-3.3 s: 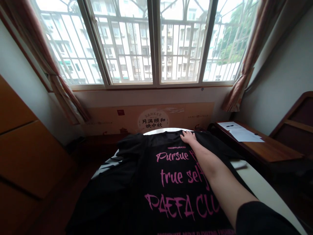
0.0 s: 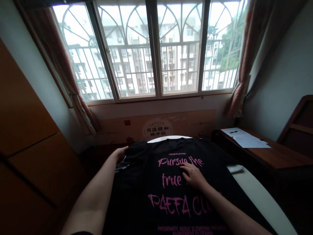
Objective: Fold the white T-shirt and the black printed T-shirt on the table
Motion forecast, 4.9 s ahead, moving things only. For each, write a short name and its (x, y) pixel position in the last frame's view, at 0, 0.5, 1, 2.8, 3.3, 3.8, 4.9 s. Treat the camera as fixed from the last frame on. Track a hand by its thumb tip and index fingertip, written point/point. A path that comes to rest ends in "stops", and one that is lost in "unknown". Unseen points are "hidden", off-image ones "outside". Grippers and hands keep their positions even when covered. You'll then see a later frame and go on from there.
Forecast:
left hand: (129, 146)/(127, 150) (130, 139)/(130, 138) (129, 137)/(128, 136) (141, 130)/(141, 131) (160, 152)/(158, 143) (148, 160)/(150, 161) (147, 163)/(150, 160)
right hand: (184, 173)/(180, 168) (183, 173)/(180, 167) (184, 173)/(180, 167) (166, 146)/(164, 143) (163, 138)/(157, 143) unknown

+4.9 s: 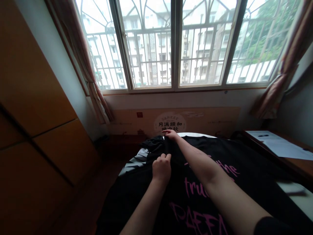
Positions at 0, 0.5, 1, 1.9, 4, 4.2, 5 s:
black T-shirt with pink lettering: (202, 199) (204, 200) (227, 198) (206, 197) (225, 225) (225, 225) (213, 205)
left hand: (166, 160)/(170, 158) (174, 162)/(179, 159) (209, 186)/(207, 165) (167, 160)/(165, 166) unknown
right hand: (165, 136)/(162, 133) (172, 128)/(171, 125) (199, 129)/(199, 124) (165, 136)/(163, 132) unknown

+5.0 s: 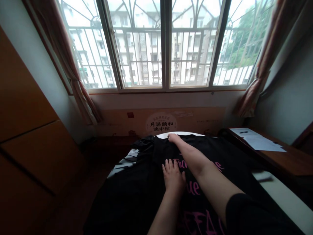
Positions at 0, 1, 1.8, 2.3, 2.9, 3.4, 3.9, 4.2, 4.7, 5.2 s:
black T-shirt with pink lettering: (201, 199) (201, 201) (207, 201) (205, 198) (206, 200) (203, 199) (200, 197) (201, 199) (200, 198) (204, 199)
left hand: (183, 173)/(175, 161) (182, 171)/(174, 160) (181, 169)/(178, 161) (180, 165)/(181, 161) (181, 165)/(182, 164) stops
right hand: (167, 139)/(168, 137) (159, 142)/(158, 142) (239, 141)/(239, 140) (262, 155)/(256, 160) (252, 140)/(251, 136) (264, 148)/(261, 146) (254, 149)/(251, 146) (256, 148)/(253, 140) (256, 150)/(251, 142) (235, 140)/(229, 128)

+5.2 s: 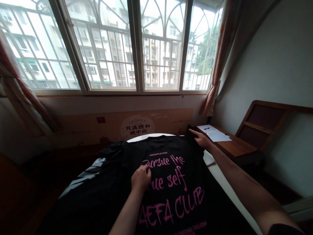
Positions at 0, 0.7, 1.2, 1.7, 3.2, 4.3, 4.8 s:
black T-shirt with pink lettering: (170, 195) (170, 194) (170, 195) (170, 197) (170, 197) (169, 202) (170, 203)
left hand: (148, 170)/(150, 169) (148, 169)/(151, 169) (148, 170)/(151, 169) (148, 169)/(151, 168) (157, 185)/(151, 173) outside unknown
right hand: (192, 139)/(189, 129) (183, 149)/(182, 143) (177, 141)/(179, 138) (193, 147)/(189, 142) (180, 165)/(178, 156) (120, 180)/(124, 168) (124, 187)/(124, 174)

